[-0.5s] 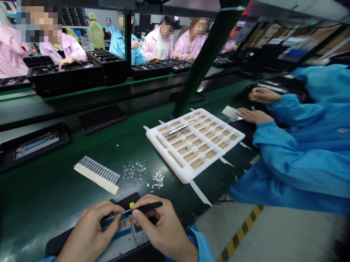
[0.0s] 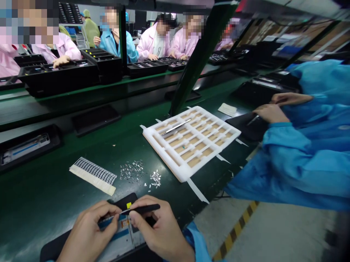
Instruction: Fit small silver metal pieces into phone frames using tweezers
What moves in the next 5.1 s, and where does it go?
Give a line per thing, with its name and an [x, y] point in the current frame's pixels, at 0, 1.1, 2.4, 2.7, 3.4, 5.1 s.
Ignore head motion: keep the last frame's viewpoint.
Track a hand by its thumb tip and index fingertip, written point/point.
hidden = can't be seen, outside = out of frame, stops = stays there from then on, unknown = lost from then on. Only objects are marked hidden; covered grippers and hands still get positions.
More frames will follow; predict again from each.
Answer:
black tweezers: [141, 210] [142, 221] [134, 237] [141, 248] [140, 228] [170, 198]
left hand: [119, 213]/[123, 219] [113, 220]/[118, 208] unknown
right hand: [131, 213]/[128, 213] [132, 220]/[125, 216] [138, 232]/[124, 224] [137, 227]/[129, 231] [144, 217]/[135, 219] [180, 191]/[159, 194]

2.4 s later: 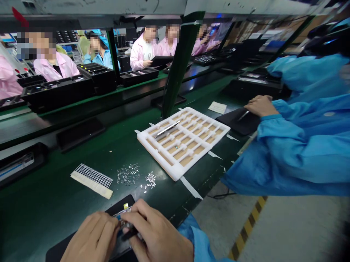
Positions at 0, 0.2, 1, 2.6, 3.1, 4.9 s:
black tweezers: [129, 234] [136, 244] [137, 228] [162, 197] [164, 187] [150, 184]
silver phone frame with blue strips: [120, 233] [119, 236] [119, 237] hidden [54, 146] [54, 146]
right hand: [133, 229]/[119, 223] [132, 225]/[125, 230] [141, 217]/[132, 220] [170, 188]/[154, 194] [165, 180]/[157, 185] [142, 182]/[142, 181]

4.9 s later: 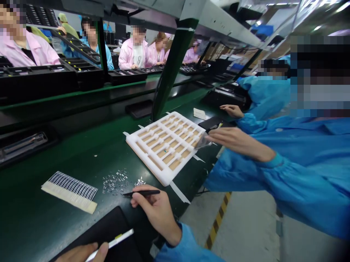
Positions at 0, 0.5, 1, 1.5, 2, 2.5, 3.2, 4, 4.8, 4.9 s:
black tweezers: [141, 194] [130, 231] [129, 231] [130, 229] [131, 234] [131, 248] [132, 258] [130, 253] [150, 226] [153, 224]
right hand: [133, 193]/[132, 191] [118, 237]/[115, 238] [116, 235]/[114, 236] [118, 235]/[115, 235] [120, 238]/[115, 237] [117, 249]/[111, 245] [119, 256]/[110, 250] [119, 250]/[111, 248] [140, 224]/[135, 225] [141, 223]/[136, 223]

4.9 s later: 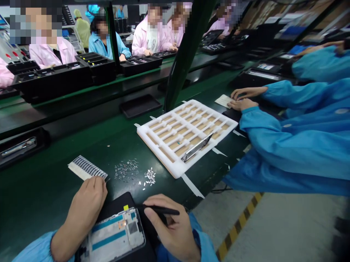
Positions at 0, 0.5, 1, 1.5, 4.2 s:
black tweezers: [159, 210] [158, 233] [147, 233] [135, 230] hidden
sheet of thin black and white strips: [88, 170] [93, 176] [89, 177] [80, 175] [80, 175]
left hand: [105, 184]/[104, 189] [98, 222]/[95, 216] [103, 211]/[105, 197] [95, 228]/[99, 215] [198, 165]/[196, 151]
right hand: [148, 207]/[143, 206] [146, 224]/[134, 223] [131, 219]/[125, 223] [135, 212]/[130, 219] [170, 187]/[153, 201]

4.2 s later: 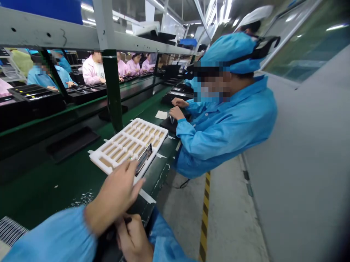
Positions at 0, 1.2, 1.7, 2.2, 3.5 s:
black tweezers: hidden [104, 211] [102, 211] [94, 249] [85, 260]
silver phone frame with blue strips: [143, 159] hidden hidden outside outside
right hand: [117, 212]/[108, 235] [93, 216]/[95, 212] [89, 217]/[94, 214] outside/[78, 261] outside

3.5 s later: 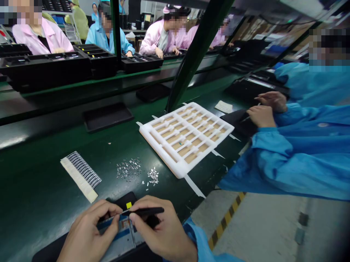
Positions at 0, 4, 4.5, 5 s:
black tweezers: [143, 212] [146, 237] [177, 201] [175, 197]
silver phone frame with blue strips: [119, 236] [124, 229] [94, 146] [95, 116]
right hand: [132, 214]/[128, 214] [143, 218]/[135, 207] [187, 193]/[164, 197] [184, 190]/[160, 193]

